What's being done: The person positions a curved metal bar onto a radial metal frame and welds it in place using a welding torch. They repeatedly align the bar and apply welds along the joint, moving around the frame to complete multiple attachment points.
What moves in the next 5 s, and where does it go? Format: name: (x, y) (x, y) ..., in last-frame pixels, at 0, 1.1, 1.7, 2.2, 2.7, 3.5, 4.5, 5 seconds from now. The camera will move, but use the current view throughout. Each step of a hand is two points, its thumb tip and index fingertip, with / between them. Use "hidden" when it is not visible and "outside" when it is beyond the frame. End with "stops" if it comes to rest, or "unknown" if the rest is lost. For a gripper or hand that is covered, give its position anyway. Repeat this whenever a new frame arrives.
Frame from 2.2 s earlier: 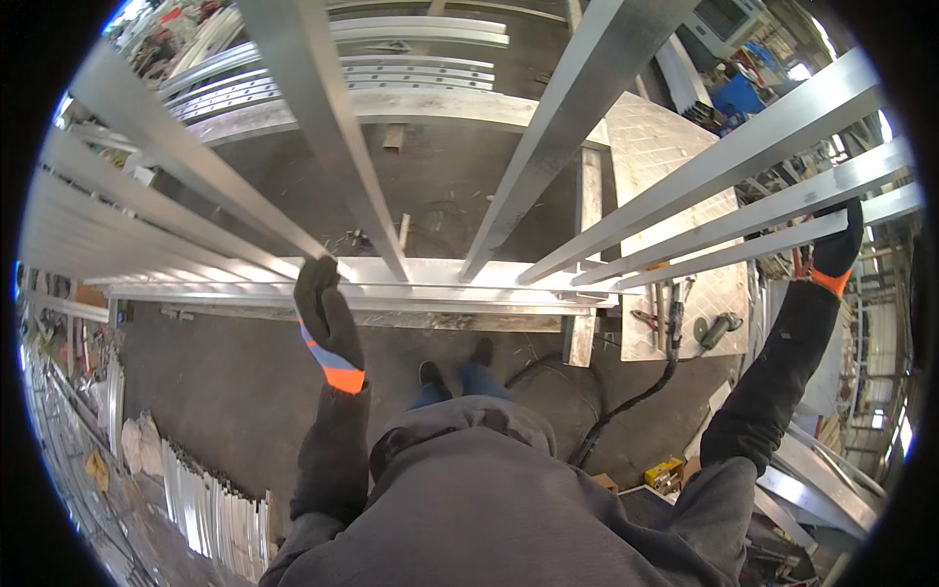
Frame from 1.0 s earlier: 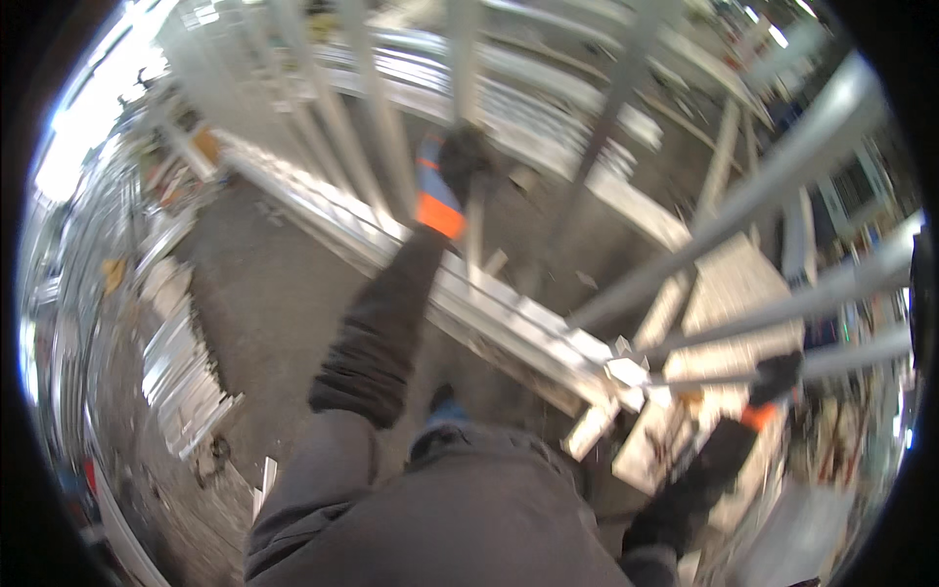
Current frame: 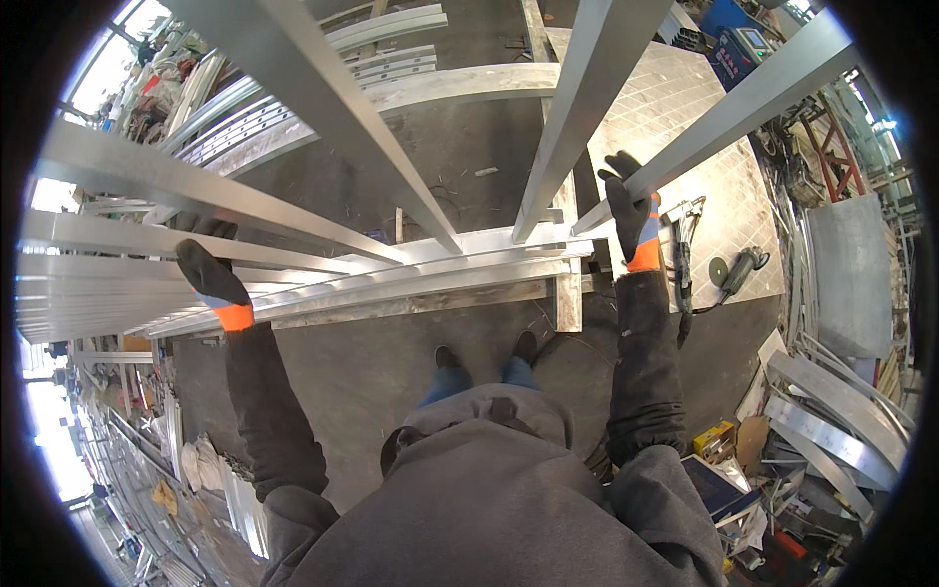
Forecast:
silver handheld welding torch: (682, 242) (682, 242) (682, 242) (682, 242) (682, 242) (682, 242) (694, 259) (589, 390)
aluminium railing panel with bars: (191, 249) (131, 280) (171, 255) (199, 236) (254, 230) (241, 216) (215, 210) (292, 262)
left hand: (181, 250)/(192, 218) (258, 187)/(240, 182) (307, 291)/(298, 273) (400, 286)/(393, 269) (437, 256)/(426, 238) (366, 195)/(350, 175) (309, 231)/(307, 229) (415, 198)/(410, 169)
right hand: (609, 180)/(616, 154) (617, 162)/(612, 169) (630, 170)/(622, 165) (605, 176)/(610, 153) (591, 177)/(593, 159) (594, 187)/(603, 167) (684, 272)/(685, 277) (584, 429)/(573, 424)

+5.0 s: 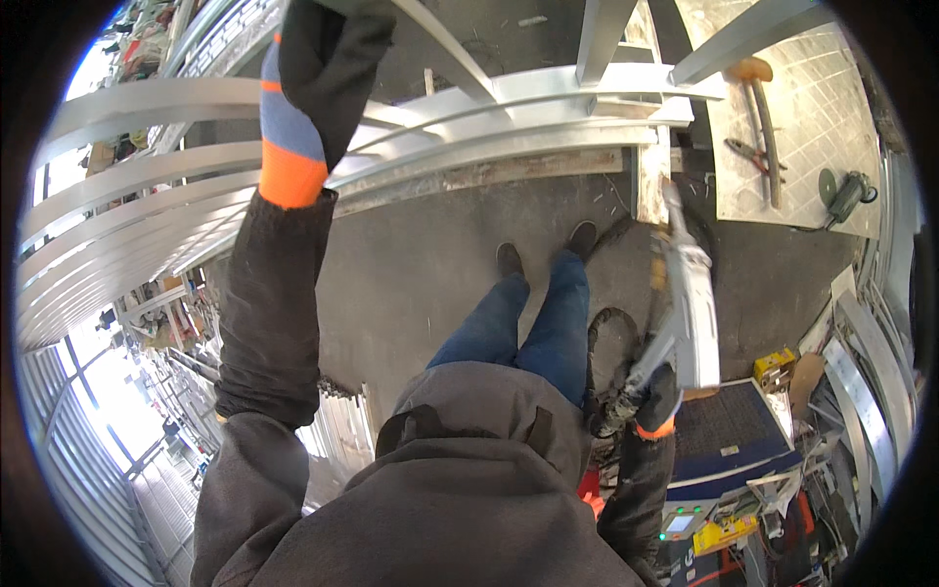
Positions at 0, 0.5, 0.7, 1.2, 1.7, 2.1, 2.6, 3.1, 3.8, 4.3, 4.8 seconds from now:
silver handheld welding torch: (678, 323) (608, 203) (597, 192) (595, 183) (585, 175) (584, 170) (585, 171) (588, 173) (595, 174) (588, 170) (585, 167)
aluminium railing panel with bars: (161, 205) (192, 182) (207, 166) (256, 151) (253, 153) (247, 158) stops
left hand: (372, 14)/outside (315, 46)/(320, 13) (343, 58)/(329, 21) (479, 116)/(460, 94) stops
right hand: (661, 369)/(648, 356) (629, 226)/(582, 235) (618, 220)/(568, 219) (619, 205)/(568, 218) (608, 198)/(561, 200) (608, 189)/(569, 197) (606, 192)/(568, 191) (610, 194)/(579, 211) (619, 200)/(579, 214) (613, 191)/(567, 215) (611, 191)/(568, 199)

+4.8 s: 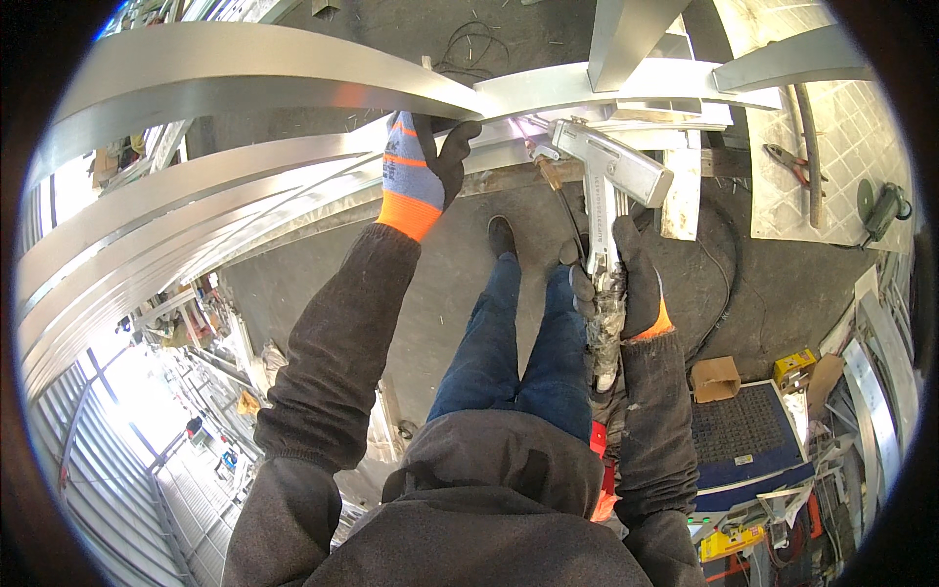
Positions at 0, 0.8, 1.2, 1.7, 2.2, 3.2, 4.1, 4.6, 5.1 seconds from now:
silver handheld welding torch: (600, 194) (603, 210) (558, 258) (510, 214) (508, 207) (502, 214) (424, 226) (418, 222) (414, 218)
aluminium railing panel with bars: (183, 235) (177, 231) (142, 275) (174, 283) stops
left hand: (463, 127)/(447, 108) (467, 131)/(456, 107) (298, 200)/(257, 186) (300, 148)/(287, 127) (301, 146)/(288, 121) (293, 139)/(293, 121) (289, 176)/(276, 165) (294, 175)/(279, 161) (294, 172)/(281, 159)
right hand: (632, 225)/(580, 228) (638, 242)/(583, 260) (594, 289)/(538, 292) (546, 233)/(487, 233) (540, 225)/(484, 241) (521, 233)/(486, 234) (451, 241)/(415, 258) (445, 230)/(410, 254) (438, 227)/(406, 254)

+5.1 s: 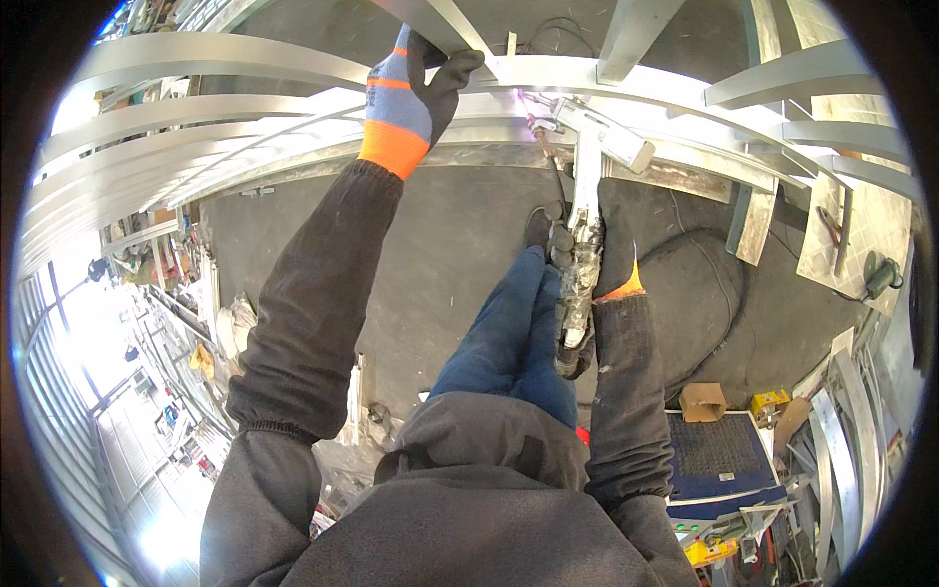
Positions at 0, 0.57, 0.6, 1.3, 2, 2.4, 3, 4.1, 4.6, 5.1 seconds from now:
silver handheld welding torch: (587, 170) (587, 177) (588, 177) (541, 208) (499, 170) (494, 168) (490, 169) (438, 186) (413, 166) (409, 170)
aluminium railing panel with bars: (220, 135) (217, 131) (218, 129) (203, 128) (190, 137) (192, 136) (192, 138) (171, 135) (204, 129) (213, 123)
left hand: (471, 62)/(455, 42) (478, 58)/(455, 39) (479, 59)/(457, 40) (376, 112)/(357, 94) (388, 88)/(376, 72) (386, 87)/(377, 72) (384, 84)/(374, 68) (318, 117)/(300, 100) (317, 111)/(315, 96) (318, 108)/(312, 95)
right hand: (613, 188)/(559, 205) (612, 198)/(556, 214) (612, 200)/(556, 214) (568, 226)/(517, 215) (522, 185)/(481, 171) (518, 184)/(478, 176) (516, 183)/(477, 173) (461, 204)/(424, 203) (434, 178)/(401, 173) (427, 175)/(398, 173)

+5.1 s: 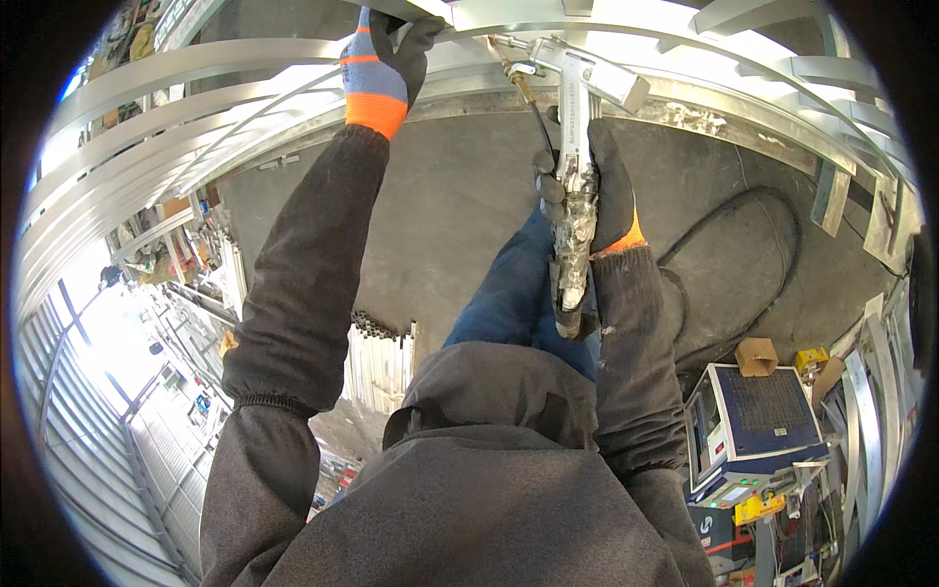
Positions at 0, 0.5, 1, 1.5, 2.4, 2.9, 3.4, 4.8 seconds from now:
silver handheld welding torch: (574, 117) (575, 111) (578, 121) (525, 152) (479, 126) (475, 123) (471, 131) (471, 118)
aluminium railing panel with bars: (257, 56) (239, 57) (227, 51) (205, 47) (251, 18) (245, 21) (248, 26) (237, 29)
left hand: (420, 32)/(411, 15) (428, 23)/(419, 9) (432, 25)/(423, 4) (341, 72)/(320, 62) (356, 56)/(357, 46) (353, 62)/(351, 50) (345, 64)/(344, 51) (340, 64)/(342, 50)
right hand: (604, 126)/(552, 119) (606, 121)/(553, 118) (606, 135)/(558, 128) (555, 177)/(508, 165) (503, 142)/(464, 130) (501, 136)/(462, 131) (496, 143)/(459, 140) (498, 127)/(458, 134)

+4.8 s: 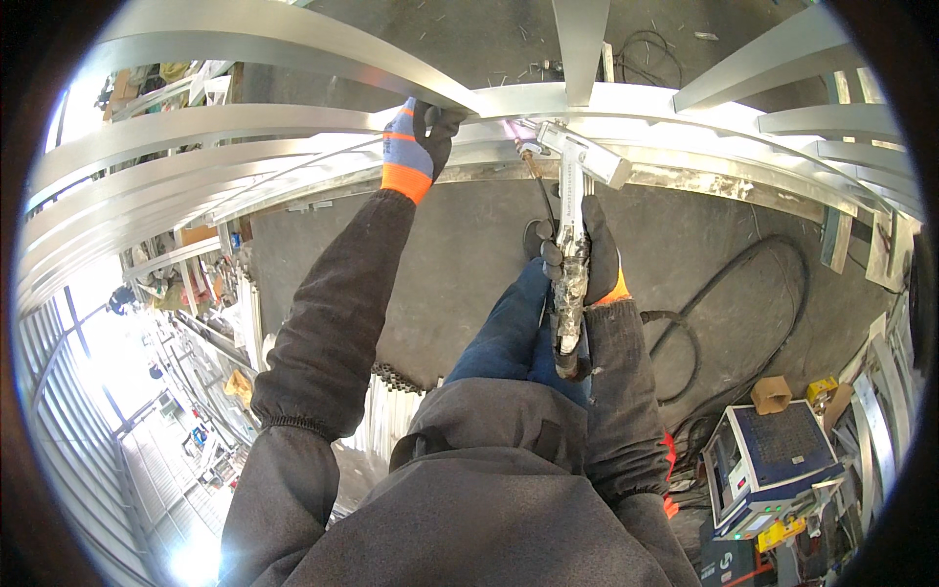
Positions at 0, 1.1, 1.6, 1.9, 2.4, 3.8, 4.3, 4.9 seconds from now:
silver handheld welding torch: (571, 188) (568, 267) (564, 417) (488, 392) (495, 403) (482, 210) (475, 205) (468, 201)
aluminium railing panel with bars: (345, 51) (477, 6) outside outside outside (283, 90) stops
left hand: (444, 115)/(449, 102) (418, 109)/(424, 99) (450, 91)/(450, 73) (462, 94)/(472, 66) (462, 67)/(491, 70) (365, 126)/(356, 112) stops
right hand: (597, 199)/(556, 201) (559, 274)/(556, 257) (546, 404)/(541, 399) (479, 391)/(475, 378) (476, 400)/(476, 386) (502, 220)/(469, 206) (491, 213)/(462, 205) (484, 212)/(455, 204)

